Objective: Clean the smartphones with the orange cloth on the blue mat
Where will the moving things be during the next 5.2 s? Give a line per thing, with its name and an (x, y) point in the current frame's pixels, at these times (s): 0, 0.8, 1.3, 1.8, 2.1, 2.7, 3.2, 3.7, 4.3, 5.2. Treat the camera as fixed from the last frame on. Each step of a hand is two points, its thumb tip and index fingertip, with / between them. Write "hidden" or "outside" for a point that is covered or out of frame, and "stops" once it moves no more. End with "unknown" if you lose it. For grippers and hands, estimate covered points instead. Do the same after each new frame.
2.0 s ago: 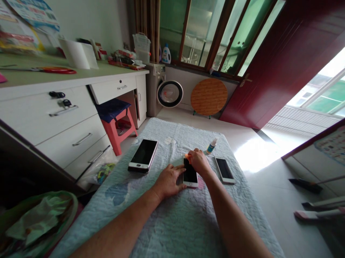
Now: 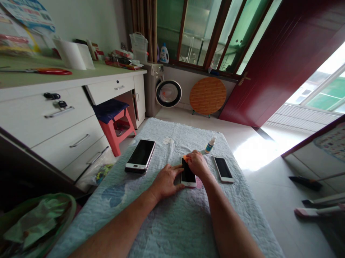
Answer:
orange cloth: (186, 158) (180, 168) (178, 182) (185, 177) (192, 174) (185, 185) (196, 185) (185, 185) (195, 184) (198, 183)
left hand: (186, 187)/(187, 170) (183, 186)/(182, 160) (179, 188)/(185, 172) stops
right hand: (189, 159)/(186, 160) (182, 168)/(178, 171) (182, 184)/(179, 189) (189, 177)/(182, 179) (197, 176)/(191, 175) (187, 185)/(185, 187) (197, 184)/(195, 186) (186, 186)/(186, 188) (198, 184)/(196, 186) (201, 184)/(198, 185)

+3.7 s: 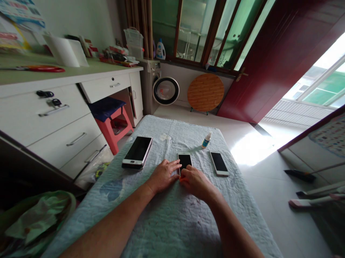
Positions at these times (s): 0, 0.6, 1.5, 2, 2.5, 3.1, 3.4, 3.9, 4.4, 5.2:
orange cloth: (182, 178) (192, 178) (194, 177) (200, 163) (199, 164) (197, 164) (193, 164) (195, 168) (190, 170) (184, 167)
white and rose-gold smartphone: (185, 166) (186, 168) (186, 168) (186, 168) (186, 168) (186, 167) (185, 167) (185, 167) (176, 162) (180, 165)
left hand: (180, 176)/(183, 166) (179, 176)/(183, 166) (179, 176)/(183, 166) (178, 176)/(183, 166) (176, 173)/(180, 168) (188, 184)/(184, 166) (188, 182)/(183, 165) (191, 182)/(184, 165) (177, 171)/(179, 159) (181, 180)/(179, 161)
right hand: (182, 179)/(182, 181) (195, 178)/(192, 180) (197, 178)/(194, 178) (199, 164)/(199, 167) (199, 161)/(198, 158) (199, 164)/(196, 166) (195, 164)/(191, 164) (192, 162)/(190, 162) (188, 163)/(186, 161) (184, 169)/(181, 167)

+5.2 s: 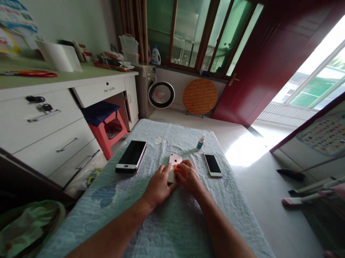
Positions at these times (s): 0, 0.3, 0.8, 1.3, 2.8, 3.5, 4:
left hand: (175, 183)/(173, 164) (177, 183)/(171, 162) (179, 182)/(175, 167) (180, 184)/(176, 172) (180, 182)/(175, 163) (178, 184)/(177, 172) (178, 184)/(176, 169)

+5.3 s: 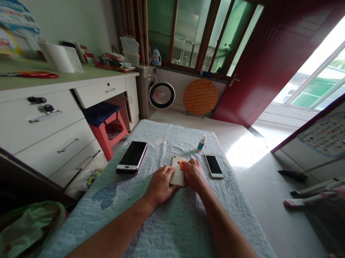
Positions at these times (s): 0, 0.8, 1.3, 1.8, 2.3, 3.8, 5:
orange cloth: (182, 165) (177, 172) (177, 161) (175, 164) (182, 165) (183, 166) (182, 163)
right hand: (185, 169)/(180, 166) (180, 172)/(177, 175) (180, 161)/(176, 161) (177, 165)/(174, 167) (183, 166)/(179, 166) (185, 168)/(182, 171) (183, 164)/(183, 168)

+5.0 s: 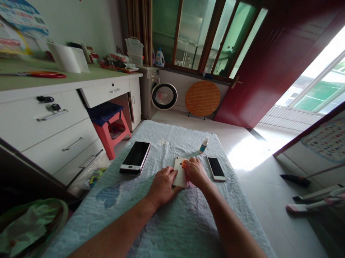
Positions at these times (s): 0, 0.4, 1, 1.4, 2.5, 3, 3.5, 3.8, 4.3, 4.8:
orange cloth: (184, 165) (181, 175) (180, 182) (181, 180) (179, 179) (182, 181) (180, 181) (180, 182) (182, 185) (184, 185)
right hand: (186, 165)/(185, 169) (182, 178)/(181, 182) (183, 184)/(177, 188) (183, 181)/(180, 186) (181, 184)/(178, 187) (184, 182)/(181, 186) (184, 183)/(179, 187) (184, 185)/(178, 187) (185, 185)/(180, 190) (186, 185)/(181, 190)

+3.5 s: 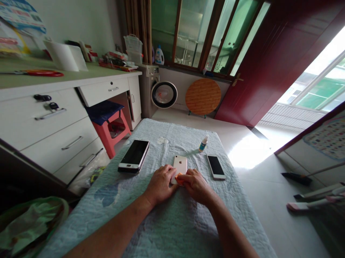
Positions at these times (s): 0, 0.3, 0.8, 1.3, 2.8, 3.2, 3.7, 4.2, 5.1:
orange cloth: (179, 179) (179, 181) (181, 183) (182, 184) (181, 180) (183, 186) (184, 187) (183, 174) (180, 158)
right hand: (183, 181)/(178, 185) (183, 184)/(177, 186) (184, 184)/(179, 188) (185, 184)/(180, 188) (184, 183)/(180, 185) (187, 187)/(184, 194) (188, 188)/(183, 195) (184, 176)/(181, 175) (181, 157)/(180, 159)

